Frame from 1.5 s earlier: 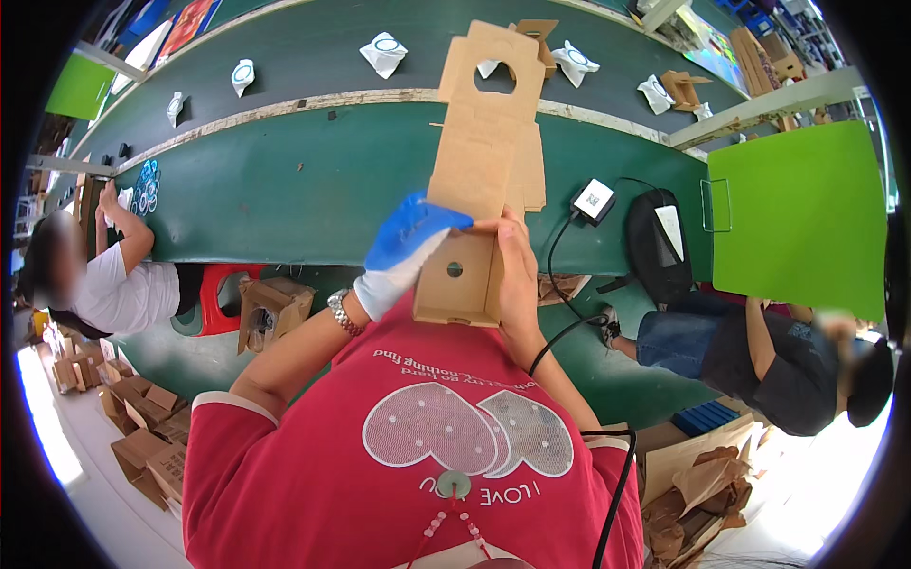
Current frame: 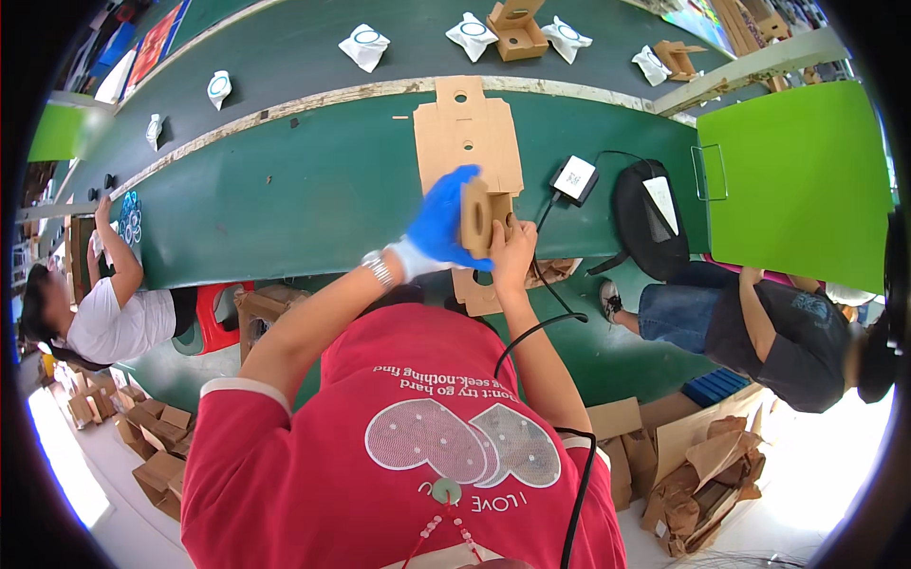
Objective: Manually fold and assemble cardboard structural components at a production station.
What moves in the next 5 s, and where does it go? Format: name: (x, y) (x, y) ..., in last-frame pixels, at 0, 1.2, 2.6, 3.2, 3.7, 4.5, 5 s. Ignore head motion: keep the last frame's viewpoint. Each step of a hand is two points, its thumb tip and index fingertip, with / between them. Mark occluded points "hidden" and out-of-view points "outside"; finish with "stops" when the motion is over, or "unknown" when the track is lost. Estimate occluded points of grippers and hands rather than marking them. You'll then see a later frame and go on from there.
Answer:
brown cardboard folding box: (487, 220) (451, 245) (470, 245) (462, 135) (511, 32) stops
brown cardboard folding box: (467, 142) (467, 142) (467, 142) (467, 142) (467, 142) (413, 204) (306, 507)
left hand: (490, 262)/(482, 179) (451, 232)/(465, 200) (465, 224)/(472, 208) (432, 166)/(422, 156) (430, 63)/(441, 75) (430, 257)/(426, 249) (317, 140)/(381, 148)
right hand: (497, 223)/(511, 213) (470, 220)/(479, 221) (492, 230)/(501, 222) (495, 184)/(513, 174) (490, 275)/(519, 250) (459, 259)/(477, 253) (435, 240)/(427, 289)

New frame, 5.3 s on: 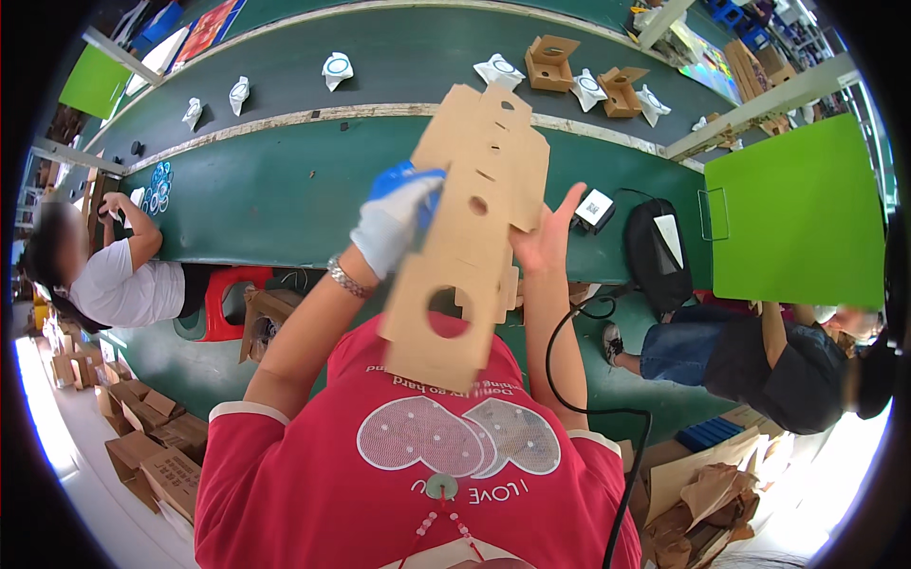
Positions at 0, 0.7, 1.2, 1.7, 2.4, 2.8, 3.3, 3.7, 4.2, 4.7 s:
brown cardboard folding box: (475, 203) (454, 215) (461, 261) (471, 254) (477, 264) (486, 277) (506, 167) (470, 199) (473, 254) (501, 263)
left hand: (432, 184)/(438, 183) (465, 184)/(445, 125) (459, 199)/(467, 188) (462, 203)/(460, 180) (466, 246)/(472, 233) (492, 229)/(490, 215) (473, 222)/(468, 156) (460, 202)/(474, 196) (441, 262)/(442, 223) (484, 285)/(494, 255)
right hand: (544, 180)/(509, 168) (465, 224)/(493, 182) (494, 209)/(485, 213) (508, 210)/(501, 202) (480, 242)/(495, 230) (487, 226)/(503, 219) (488, 210)/(485, 210) (475, 261)/(533, 218) (507, 277)/(514, 241) (527, 262)/(532, 240)

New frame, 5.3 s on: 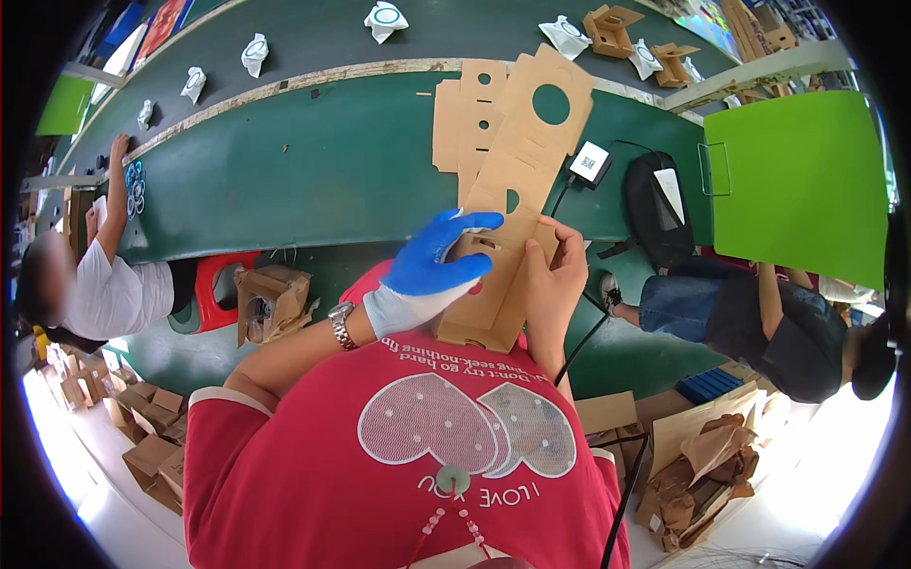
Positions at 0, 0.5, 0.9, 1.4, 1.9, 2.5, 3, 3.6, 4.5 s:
brown cardboard folding box: (501, 242) (488, 250) (536, 271) (541, 350) (491, 176) (521, 159) (477, 190) (484, 190) (615, 30)
left hand: (478, 264)/(493, 223) (458, 249)/(471, 211) (464, 235)/(457, 183) (431, 195)/(463, 242) (433, 161)/(438, 142) (501, 215)/(509, 152) (459, 212)/(468, 161) (481, 198)/(475, 184) (466, 87)/(457, 66)
right hand: (534, 244)/(541, 225) (531, 237)/(530, 209) (507, 244)/(501, 206) (520, 252)/(497, 240) (494, 196)/(494, 202) (505, 196)/(517, 194) (487, 203)/(496, 194) (502, 204)/(503, 195) (493, 254)/(517, 239)

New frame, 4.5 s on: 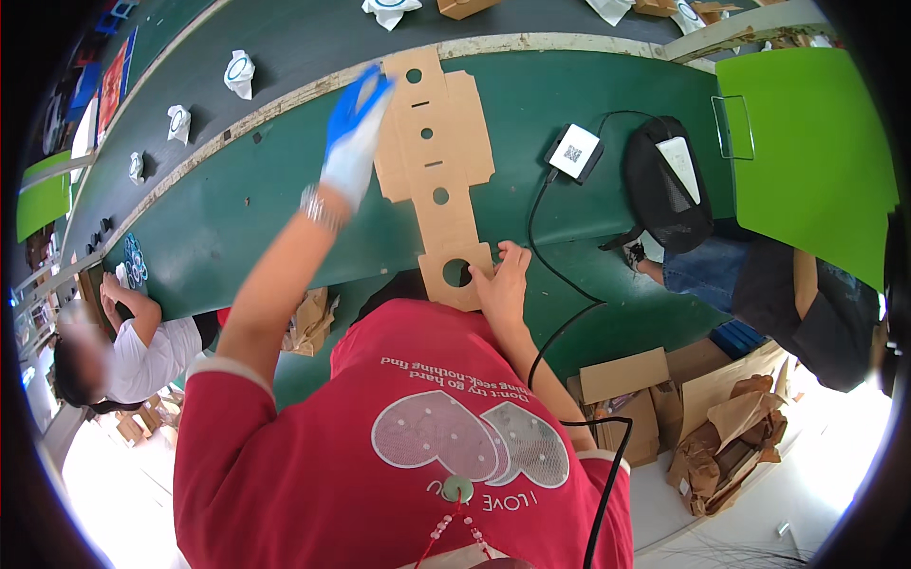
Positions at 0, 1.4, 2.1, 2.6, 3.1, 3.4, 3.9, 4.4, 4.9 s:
brown cardboard folding box: (434, 159) (412, 243) (416, 277) (427, 280) (450, 287) (415, 221) (343, 170) (388, 214) (373, 254)
left hand: (393, 102)/(381, 75) (366, 238)/(379, 190) (379, 204)/(409, 184) (401, 220)/(405, 188) (434, 250)/(421, 238) (374, 181)/(401, 135) (391, 247)/(386, 170) (357, 237)/(401, 202) (359, 286)/(325, 232)
right hand: (476, 267)/(500, 246) (461, 204)/(479, 141) (457, 214)/(435, 197) (465, 192)/(450, 198) (451, 241)/(452, 218) (482, 196)/(483, 193) (421, 249)/(466, 165) (449, 248)/(452, 179) (419, 309)/(423, 231)

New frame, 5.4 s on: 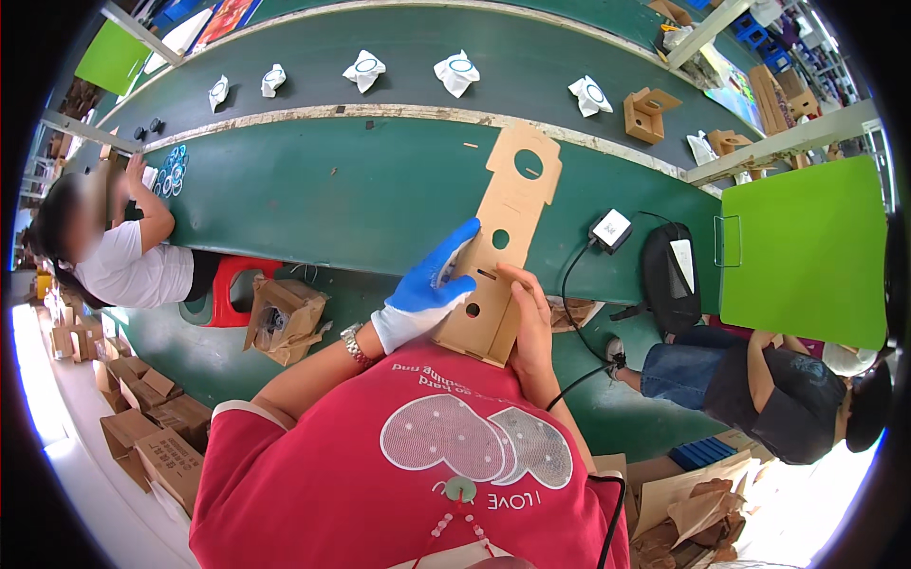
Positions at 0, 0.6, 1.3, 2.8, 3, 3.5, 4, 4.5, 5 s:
brown cardboard folding box: (491, 277) (484, 265) (463, 274) (511, 234) (498, 252) (496, 252) (508, 258) (479, 270) (493, 272)
left hand: (472, 285)/(472, 228) (456, 287)/(457, 223) (452, 291)/(465, 262) (443, 220)/(444, 190) (479, 278)/(474, 210) (520, 268)/(517, 217) (508, 270)/(507, 217) (480, 250)/(485, 230) (488, 246)/(488, 228)
right hand: (515, 287)/(505, 266) (484, 276)/(483, 229) (479, 278)/(480, 236) (527, 232)/(534, 236) (525, 242)/(536, 240) (526, 242)/(536, 245) (520, 244)/(529, 241) (515, 263)/(514, 247) (507, 255)/(513, 241)

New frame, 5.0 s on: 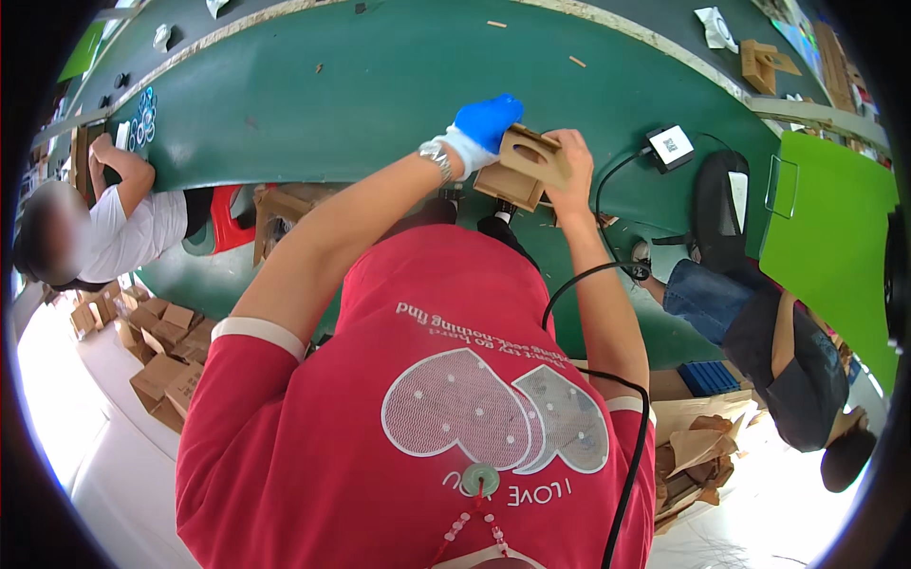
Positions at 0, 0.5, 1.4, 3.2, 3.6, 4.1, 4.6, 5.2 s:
brown cardboard folding box: (520, 168) (522, 153) outside outside outside outside outside hidden
small white and black device with QR label: (670, 147) (670, 147) (670, 147) (670, 147) (670, 147) (673, 178) (757, 221) (757, 221)
left hand: (516, 144)/(517, 123) (505, 159)/(494, 115) (553, 32)/(554, 27) (712, 321)/(726, 310) (679, 172)/(670, 134) (664, 177)/(641, 152) (691, 185)/(690, 166) (647, 189)/(639, 166)
right hand: (540, 157)/(548, 141) (550, 143)/(554, 137) (576, 268)/(566, 251) (674, 413)/(671, 403) (670, 447)/(669, 437) (662, 415)/(655, 408) (667, 416)/(662, 407) (658, 517)/(654, 505)

